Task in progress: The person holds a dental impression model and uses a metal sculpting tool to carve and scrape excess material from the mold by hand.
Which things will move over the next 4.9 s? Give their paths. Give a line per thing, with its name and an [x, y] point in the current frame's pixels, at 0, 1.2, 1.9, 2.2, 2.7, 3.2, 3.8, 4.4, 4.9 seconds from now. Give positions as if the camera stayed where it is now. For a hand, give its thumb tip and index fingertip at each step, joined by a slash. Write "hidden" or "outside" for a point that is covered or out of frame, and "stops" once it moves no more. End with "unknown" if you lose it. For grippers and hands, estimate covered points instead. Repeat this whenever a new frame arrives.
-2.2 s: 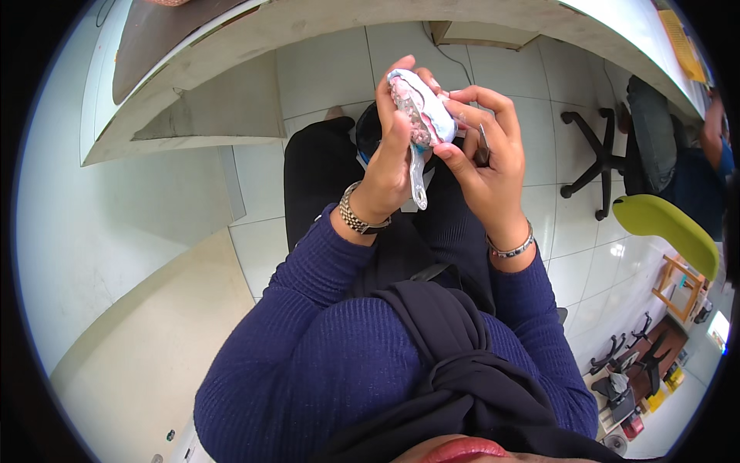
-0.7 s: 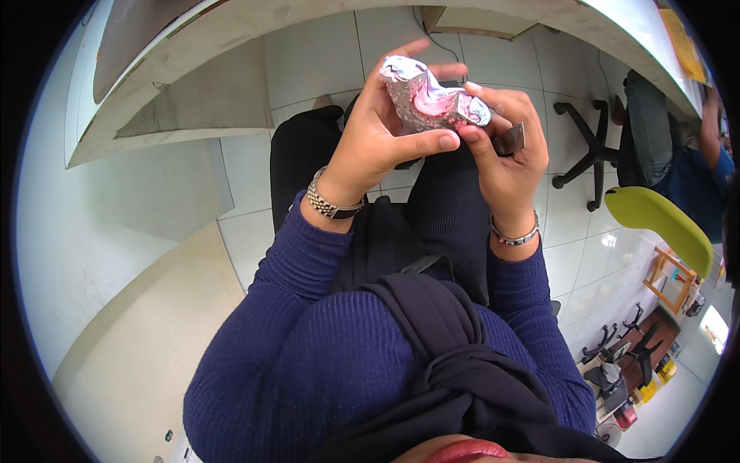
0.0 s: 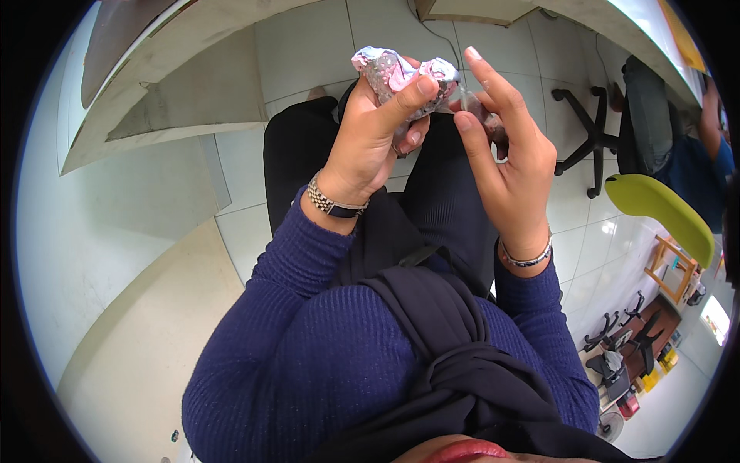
metal impression tray with pale blue plaster cast: [404, 83] [396, 89] [394, 90] [395, 90] [389, 89] [372, 79] [361, 91] [365, 93] [386, 115]
flat metal plaster knife: [465, 97] [440, 103] [444, 99] [446, 98] [446, 97] [427, 91] [421, 83] [458, 87] [475, 117]
left hand: [428, 77]/[422, 77] [407, 65]/[418, 91] [400, 64]/[417, 85] [403, 64]/[412, 88] [399, 63]/[411, 86] [411, 70]/[384, 69] [406, 77]/[348, 67] [414, 88]/[352, 65] [454, 136]/[370, 81]
right hand: [460, 116]/[471, 61] [437, 107]/[433, 70] [432, 98]/[431, 77] [436, 103]/[437, 73] [424, 96]/[432, 69] [424, 105]/[436, 65] [412, 97]/[421, 66] [449, 104]/[440, 83] [455, 112]/[458, 95]

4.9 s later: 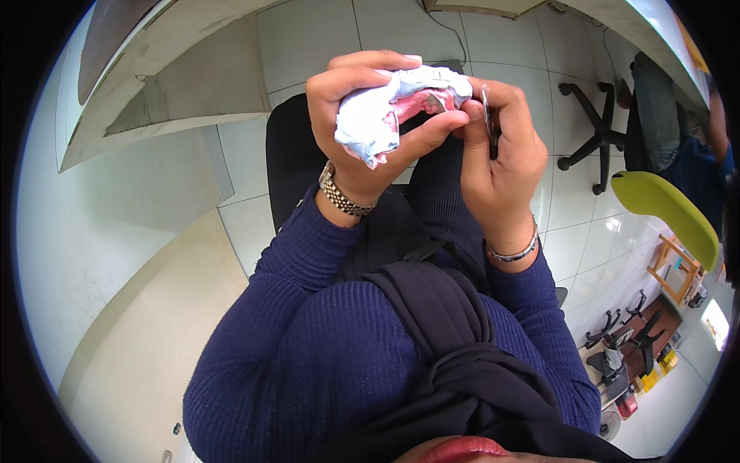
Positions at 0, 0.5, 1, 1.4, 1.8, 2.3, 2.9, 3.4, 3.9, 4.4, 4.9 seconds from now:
metal impression tray with pale blue plaster cast: [393, 106] [368, 64] [395, 72] [410, 85] stops
flat metal plaster knife: [486, 110] [466, 94] [464, 80] [438, 105] [450, 95] [417, 108] [413, 105] [417, 108] [416, 105] [420, 104] [429, 109]
left hand: [463, 130]/[377, 71] [402, 57]/[376, 54] [366, 45]/[404, 67] [394, 52]/[417, 57] [380, 56]/[414, 51] [373, 54]/[405, 59] [378, 58]/[406, 63] [376, 60]/[405, 63] [385, 59]/[404, 61] [379, 58]/[405, 58] [387, 61]/[409, 59]
right hand: [465, 104]/[468, 87] [436, 89]/[442, 90] [417, 87]/[427, 60] [406, 113]/[417, 73] [449, 106]/[450, 83] [427, 121]/[425, 101] [414, 115]/[413, 89] [414, 117]/[416, 87] [416, 115]/[423, 81] [417, 110]/[423, 79] [420, 116]/[428, 85]

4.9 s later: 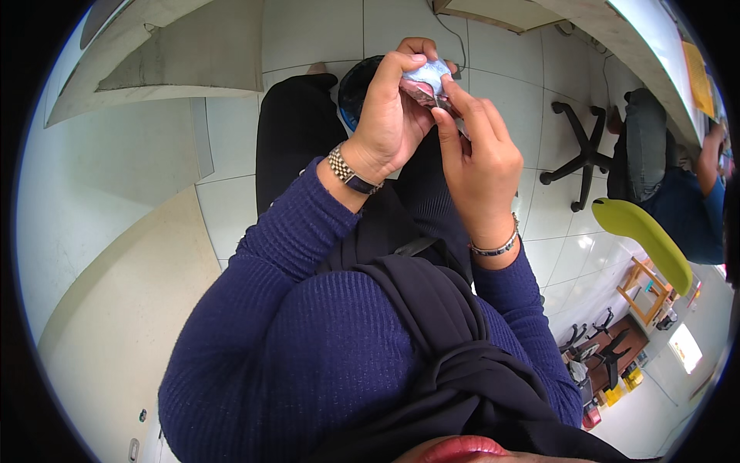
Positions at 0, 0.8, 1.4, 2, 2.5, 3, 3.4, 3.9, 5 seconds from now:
metal impression tray with pale blue plaster cast: [425, 82] [424, 80] [400, 72] [397, 71] [395, 70] [395, 70] [394, 68] [392, 67] [382, 58]
flat metal plaster knife: [445, 108] [451, 119] [435, 111] [417, 94] [414, 94] [414, 94] [413, 94] [414, 91] [452, 72]
left hand: [415, 53]/[434, 55] [402, 53]/[430, 54] [379, 41]/[401, 46] [373, 40]/[395, 45] [371, 43]/[391, 47] [369, 43]/[391, 45] [368, 44]/[389, 46] [367, 40]/[390, 41] [413, 73]/[388, 28]
right hand: [434, 113]/[448, 84] [433, 108]/[455, 94] [434, 126]/[440, 106] [430, 129]/[427, 104] [424, 132]/[425, 103] [427, 132]/[425, 105] [423, 134]/[423, 102] [430, 125]/[427, 101] [424, 89]/[422, 93]

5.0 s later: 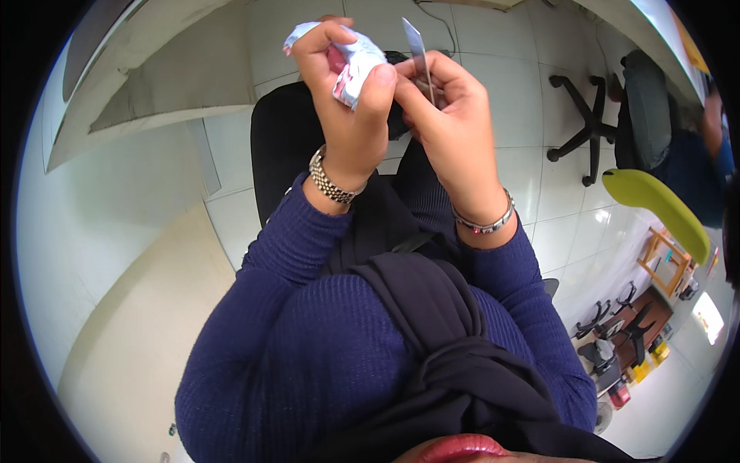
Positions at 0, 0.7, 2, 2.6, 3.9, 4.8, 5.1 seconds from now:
metal impression tray with pale blue plaster cast: [345, 60] [351, 53] [388, 61] [503, 59] hidden hidden hidden
flat metal plaster knife: [420, 60] [415, 67] [485, 104] [578, 137] hidden hidden hidden
left hand: [377, 69]/[344, 29] [362, 63]/[344, 23] [340, 7]/outside [328, 88]/[362, 48] unknown
right hand: [394, 83]/[394, 87] [392, 81]/[395, 82] [453, 94]/[459, 91] [552, 95]/[546, 103] unknown

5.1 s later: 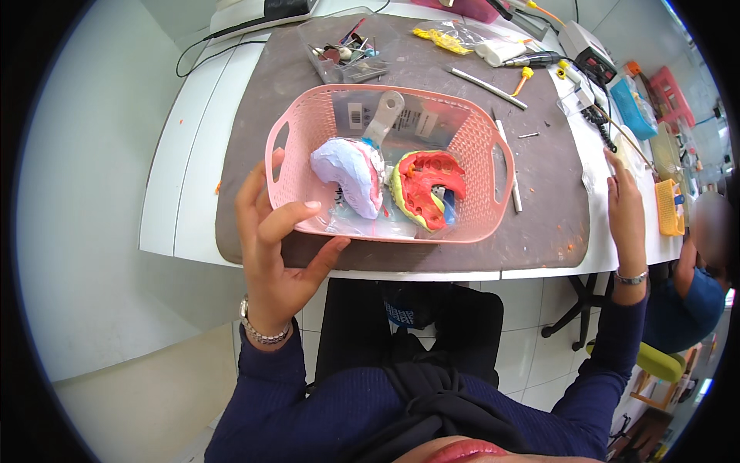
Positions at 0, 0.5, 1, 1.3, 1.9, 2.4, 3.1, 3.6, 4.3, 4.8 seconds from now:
metal tray with red and green dental impression: [428, 188] [428, 188] [428, 188] [428, 188] [475, 129] [476, 450] outside outside outside [422, 359]
scalpel with round silver handle: [510, 170] [510, 170] [510, 170] [510, 170] [510, 170] [510, 170] [503, 163] [527, 262] [534, 358] [475, 335]
left hand: [349, 238]/[316, 202] [332, 256]/[274, 247] [332, 301]/[324, 282] [333, 308]/[323, 290] [362, 323]/[367, 296] [368, 368]/[454, 308] outside outside [486, 441]/[515, 449] [410, 332]/[434, 328]
right hand: [612, 179]/[608, 150] [597, 168]/[596, 140] [453, 177]/[413, 146] [454, 172]/[411, 138] [495, 130]/[490, 71] [496, 412]/[511, 379] [514, 158]/[523, 147] [565, 159]/[565, 165] [533, 351]/[525, 349] [476, 339]/[472, 338]

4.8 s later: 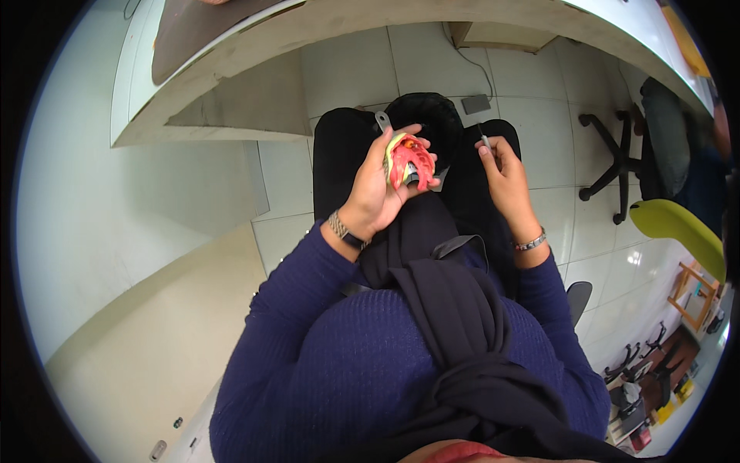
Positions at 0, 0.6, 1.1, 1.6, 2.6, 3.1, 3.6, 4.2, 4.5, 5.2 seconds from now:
metal tray with red and green dental impression: [409, 162] [397, 151] [407, 171] [397, 202] [397, 205] [407, 202] stops
scalpel with round silver handle: [486, 142] [490, 156] [478, 172] [488, 172] [452, 232] [449, 236] [453, 233] stops
left hand: [385, 127]/[421, 126] [365, 119]/[413, 114] [366, 125]/[438, 139] [361, 145]/[450, 166] [359, 154]/[439, 165] [382, 165]/[447, 162] [392, 157]/[443, 161] [391, 151]/[443, 162] [390, 149]/[441, 158] [393, 151]/[438, 156]
right hand: [487, 147]/[484, 150] [496, 156]/[486, 155] [502, 151]/[491, 126] [568, 163]/[513, 149] [455, 211]/[466, 203] [449, 214]/[462, 204] [442, 199]/[451, 196] [438, 200]/[447, 198] stops

